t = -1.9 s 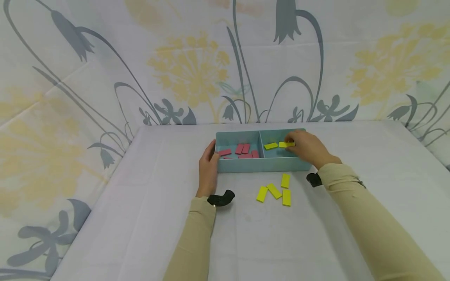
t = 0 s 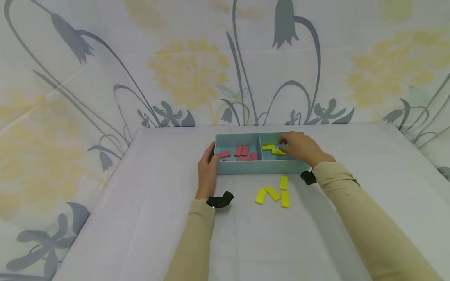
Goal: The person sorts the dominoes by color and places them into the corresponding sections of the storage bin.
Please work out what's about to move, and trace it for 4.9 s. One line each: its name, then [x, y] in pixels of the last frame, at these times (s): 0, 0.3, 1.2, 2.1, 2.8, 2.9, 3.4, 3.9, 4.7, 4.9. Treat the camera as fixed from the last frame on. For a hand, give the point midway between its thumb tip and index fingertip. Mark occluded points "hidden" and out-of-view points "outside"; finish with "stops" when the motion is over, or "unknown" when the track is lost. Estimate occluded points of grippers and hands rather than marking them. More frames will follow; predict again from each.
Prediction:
yellow domino: [284, 183] [284, 183] [284, 183] [284, 183] [284, 184] [285, 185] [286, 186] [285, 185] [281, 177] [282, 173]
right hand: [281, 147] [286, 147] [291, 146] [291, 181] [287, 185] [288, 185] [288, 188] [286, 188] [283, 177] [283, 174]

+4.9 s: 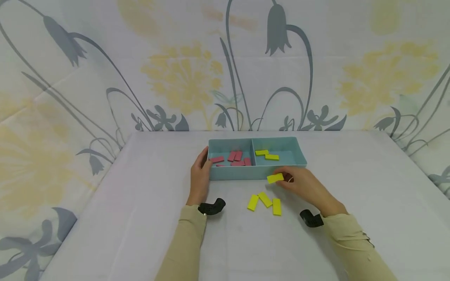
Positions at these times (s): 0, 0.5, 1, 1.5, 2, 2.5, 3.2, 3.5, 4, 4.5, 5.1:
yellow domino: [275, 178] [273, 171] [271, 164] [270, 156] [272, 151] [267, 149] [263, 157] [263, 159] [264, 160] stops
right hand: [276, 179] [275, 173] [272, 166] [272, 157] [273, 152] [268, 150] [265, 157] [265, 157] stops

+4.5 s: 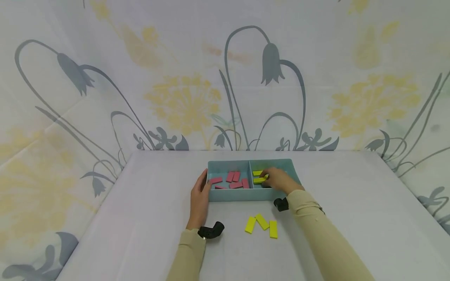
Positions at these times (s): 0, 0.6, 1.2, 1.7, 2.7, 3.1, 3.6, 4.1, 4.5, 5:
right hand: [263, 180] [263, 179] [262, 176] [263, 170] [275, 185] [267, 199] [264, 209] [258, 220] stops

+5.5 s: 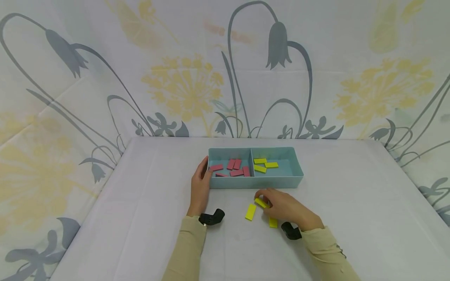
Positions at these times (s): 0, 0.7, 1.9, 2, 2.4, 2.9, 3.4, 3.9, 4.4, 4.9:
yellow domino: [262, 204] [262, 194] [270, 174] [270, 174] [271, 170] stops
right hand: [261, 204] [262, 195] [272, 176] [272, 176] [273, 173] [275, 168] stops

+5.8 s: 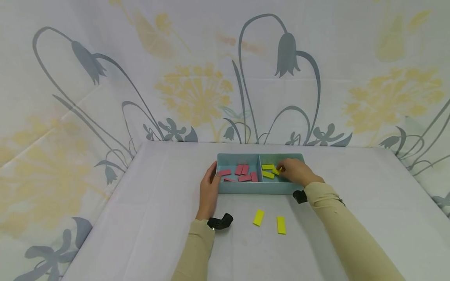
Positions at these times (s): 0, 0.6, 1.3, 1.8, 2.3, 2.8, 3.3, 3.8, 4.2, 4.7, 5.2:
yellow domino: [276, 172] [275, 170] [274, 175] [276, 178] [276, 178] [277, 176] [282, 176] [281, 176] [286, 177] stops
right hand: [280, 171] [278, 170] [277, 175] [279, 177] [277, 178] [279, 175] [283, 175] [282, 173] [282, 169] [284, 169] [289, 176]

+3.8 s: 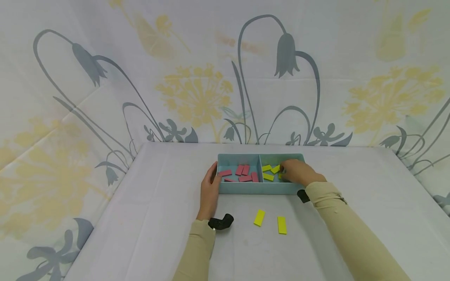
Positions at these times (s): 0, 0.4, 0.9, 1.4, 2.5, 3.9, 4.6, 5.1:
yellow domino: [282, 226] [282, 226] [282, 226] [282, 226] [282, 226] [282, 226] [281, 224] [279, 216]
right hand: [282, 173] [282, 169] [285, 169] [289, 176] [295, 189] [272, 213] [274, 218] [277, 214]

